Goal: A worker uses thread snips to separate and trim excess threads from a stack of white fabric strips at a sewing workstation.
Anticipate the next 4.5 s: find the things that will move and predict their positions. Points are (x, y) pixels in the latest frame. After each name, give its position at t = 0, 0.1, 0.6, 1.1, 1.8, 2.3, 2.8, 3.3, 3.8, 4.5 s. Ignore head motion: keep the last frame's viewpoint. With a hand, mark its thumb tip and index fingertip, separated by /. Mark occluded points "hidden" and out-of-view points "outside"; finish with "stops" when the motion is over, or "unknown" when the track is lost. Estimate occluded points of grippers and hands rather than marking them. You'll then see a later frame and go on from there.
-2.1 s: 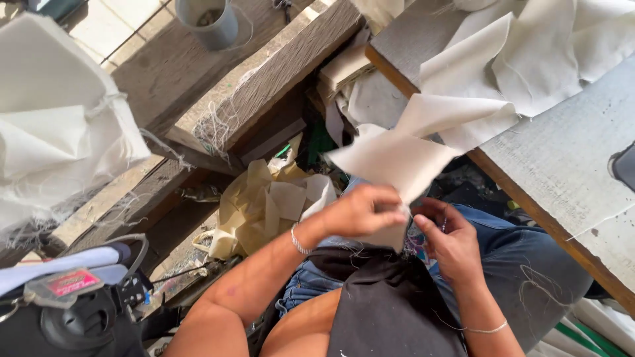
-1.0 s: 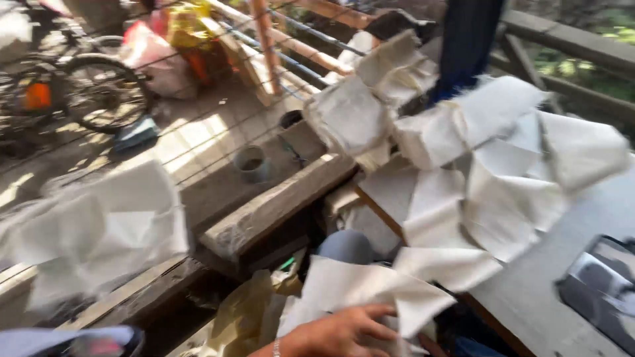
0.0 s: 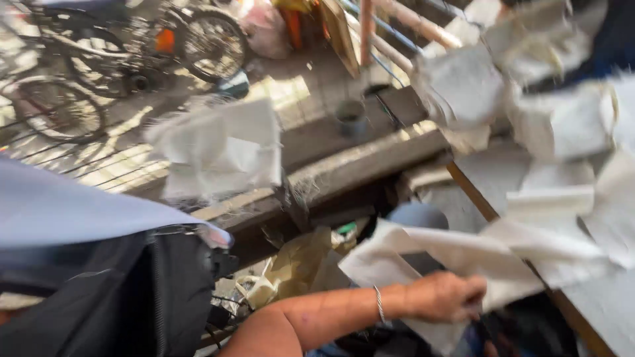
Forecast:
black thread snips: hidden hidden (462, 286) (507, 309) (461, 307) outside outside (439, 331) (517, 326) (496, 304)
white fabric strip: (387, 273) (373, 262) (387, 263) hidden hidden (431, 265) stops
white fabric strip: (466, 253) (464, 246) (447, 234) (436, 245) (414, 264) (413, 332) (383, 259) (382, 251) (404, 265) (397, 267)
white fabric strip: (546, 248) (546, 248) (546, 248) (546, 248) (546, 248) (546, 248) (546, 248) (519, 232) (519, 241) (509, 242)
left hand: (475, 315)/(473, 297) (461, 309)/(468, 291) (455, 296)/(478, 268) (430, 297)/(440, 293) (400, 328)/(411, 323) outside (323, 227)/(324, 219) (481, 303)/(481, 285) (492, 315)/(504, 285) (479, 310)/(500, 284)
right hand: (451, 329)/(460, 318) (467, 329)/(477, 320) (472, 292)/(469, 285) (495, 304)/(505, 296) (471, 317)/(474, 308) (516, 331)/(538, 327) (490, 326)/outside (432, 325)/(448, 337) (508, 331)/(517, 326) (507, 311)/(501, 301)

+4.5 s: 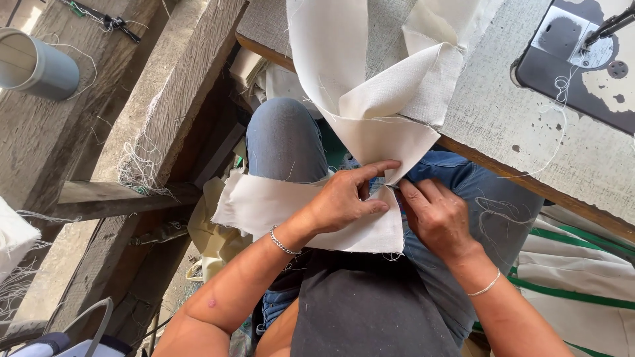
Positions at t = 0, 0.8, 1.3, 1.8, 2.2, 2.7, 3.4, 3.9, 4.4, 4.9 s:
black thread snips: (395, 188) (410, 160) (385, 199) (362, 235) (361, 224) (360, 211) (378, 225) (464, 183) (447, 208) (421, 218)
white fabric strip: (293, 210) (282, 221) (282, 221) (299, 244) (301, 227) (301, 227) (301, 227) (301, 227) hidden hidden
white fabric strip: (377, 124) (379, 174) (373, 172) (308, 142) (287, 170) (299, 203) (292, 233) (336, 294) (256, 269) (290, 211)
left hand: (384, 203)/(392, 164) (375, 266)/(400, 229) (351, 188)/(337, 141) (277, 135)/(281, 141) (257, 172)/(256, 207) (255, 195)/(244, 191) (358, 260)/(344, 256) outside/(337, 344) (197, 314)/(194, 297) (209, 201)/(209, 186)
right hand: (406, 190)/(398, 183) (386, 165)/(372, 167) (362, 183)/(361, 168) (348, 236)/(334, 244) (384, 162)/(372, 166) (343, 207)/(351, 220) (382, 226)/(382, 219) (444, 169)/(434, 169) (419, 203)/(432, 220) (395, 210)/(398, 218)

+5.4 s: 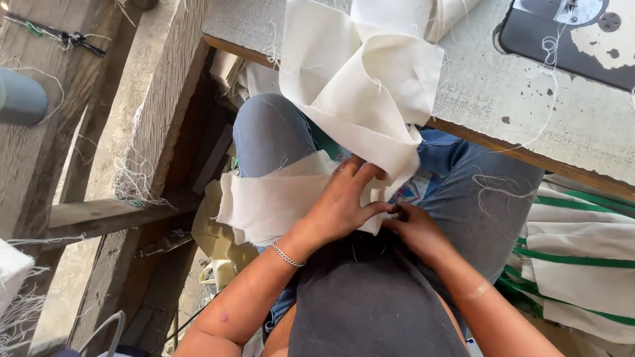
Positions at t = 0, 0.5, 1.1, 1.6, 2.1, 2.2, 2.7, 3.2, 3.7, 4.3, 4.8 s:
black thread snips: (397, 209) (402, 193) (412, 182) (390, 139) hidden hidden hidden hidden hidden (405, 163) (399, 165)
white fabric strip: (283, 201) (286, 203) (257, 208) (257, 208) (257, 208) (257, 208) (257, 208) (257, 208) hidden hidden hidden
white fabric strip: (357, 109) (369, 108) (351, 118) (319, 108) (358, 188) (368, 199) (349, 205) (253, 242) (285, 196) (247, 193) (247, 193)
white fabric strip: hidden hidden hidden hidden hidden (434, 7) (434, 7) (434, 7) (434, 7) (410, 81) (403, 87)
left hand: (390, 204)/(383, 176) (384, 204)/(388, 155) (362, 198)/(356, 178) (324, 173)/(312, 170) (327, 249)/(329, 256) (309, 289)/(313, 304) (305, 303)/(320, 283) (155, 272)/(167, 242) (197, 219)/(177, 208) (387, 137)/(363, 125) (380, 135)/(360, 121)
right hand: (376, 219)/(385, 209) (396, 196)/(392, 183) (412, 190)/(404, 177) (399, 154)/(400, 132) (393, 176)/(385, 154) (402, 192)/(403, 186) (416, 123)/(382, 104) (373, 245)/(383, 242) (376, 228)/(397, 230) (391, 167)/(398, 154) (397, 169)/(397, 162)

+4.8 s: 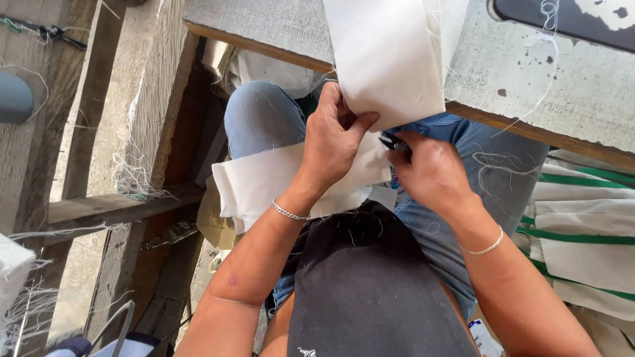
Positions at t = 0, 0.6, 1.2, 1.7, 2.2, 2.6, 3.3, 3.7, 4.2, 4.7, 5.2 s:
black thread snips: (395, 145) (418, 169) (322, 168) (362, 159) (346, 123) (348, 169) (431, 182) (416, 160) (426, 166) (403, 135) (272, 150)
white fabric strip: (387, 60) (320, 121) (241, 191) (215, 247) (249, 309) (243, 214) (263, 173) (288, 164) (253, 190) stops
white fabric strip: hidden hidden (322, 5) (322, 5) (322, 5) (322, 5) (322, 5) (459, 32) (415, 20) (211, 159) (177, 200)
left hand: (371, 114)/(350, 101) (320, 207)/(317, 185) (248, 226)/(256, 204) (224, 283)/(215, 282) outside/(153, 338) (171, 216)/(157, 206) (399, 179)/(385, 141) (393, 162)/(412, 126) (390, 130)/(381, 121) (213, 218)/(228, 209) (203, 227)/(205, 209)
right hand: (392, 149)/(393, 142) (412, 177)/(408, 164) (336, 165)/(327, 155) (373, 166)/(372, 152) (360, 145)/(350, 116) (354, 184)/(358, 159) (420, 186)/(425, 166) (411, 165)/(405, 154) (418, 168)/(415, 154) (377, 131)/(358, 133) (284, 155)/(273, 141)

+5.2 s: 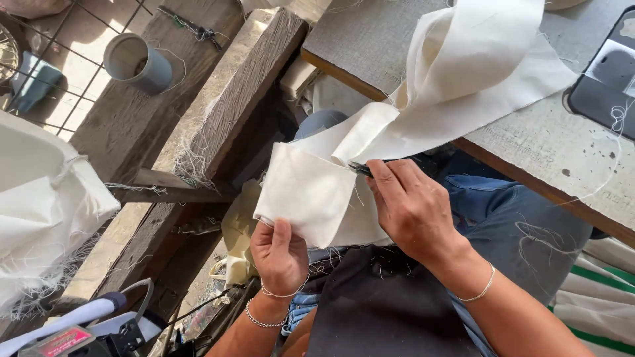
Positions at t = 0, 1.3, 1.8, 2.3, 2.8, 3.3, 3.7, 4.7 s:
black thread snips: (362, 169) (385, 145) (366, 178) (426, 214) (398, 207) (430, 221) (464, 235) (416, 261)
white fabric strip: (313, 183) hidden (280, 298) (246, 190) (287, 181) (323, 192) stops
white fabric strip: (476, 50) (476, 50) (476, 50) (476, 50) (476, 50) (476, 50) (471, 103) (430, 206)
right hand: (370, 175)/(366, 161) (389, 151)/(397, 138) (363, 181)/(367, 155) (408, 218)/(425, 207) (383, 206)/(385, 207) (415, 216)/(420, 215) (447, 227)/(445, 229) (415, 261)/(416, 254)

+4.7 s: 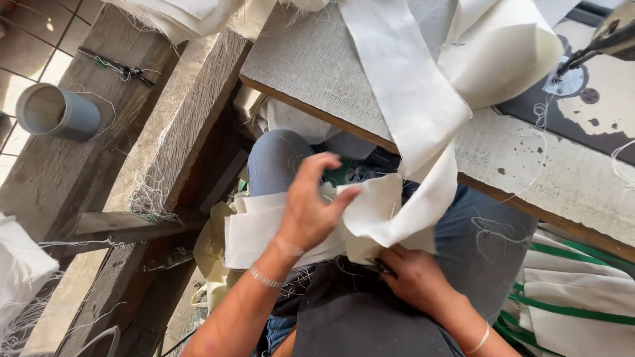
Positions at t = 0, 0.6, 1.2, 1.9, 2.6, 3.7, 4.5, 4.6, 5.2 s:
black thread snips: (385, 268) (385, 228) (374, 232) (360, 220) (415, 228) hidden (389, 201) (382, 214) (369, 224)
white fabric strip: (397, 208) (370, 241) (359, 229) (304, 218) (303, 218) (67, 276) (235, 231) (235, 227) (255, 233)
left hand: (359, 193)/(341, 173) (345, 250)/(345, 257) (346, 225)/(340, 220) (310, 259)/(315, 249) (307, 258)/(320, 261) (20, 234)/(134, 228) (205, 195)/(153, 184) (218, 201)/(191, 174) (199, 240)/(195, 214)
right hand: (384, 269)/(385, 261) (393, 235)/(398, 234) (378, 236)/(381, 235) (373, 225)/(371, 215) (388, 227)/(401, 217) (341, 276)/(321, 269) (376, 200)/(378, 195) (367, 216)/(370, 206) (350, 226)/(358, 229)

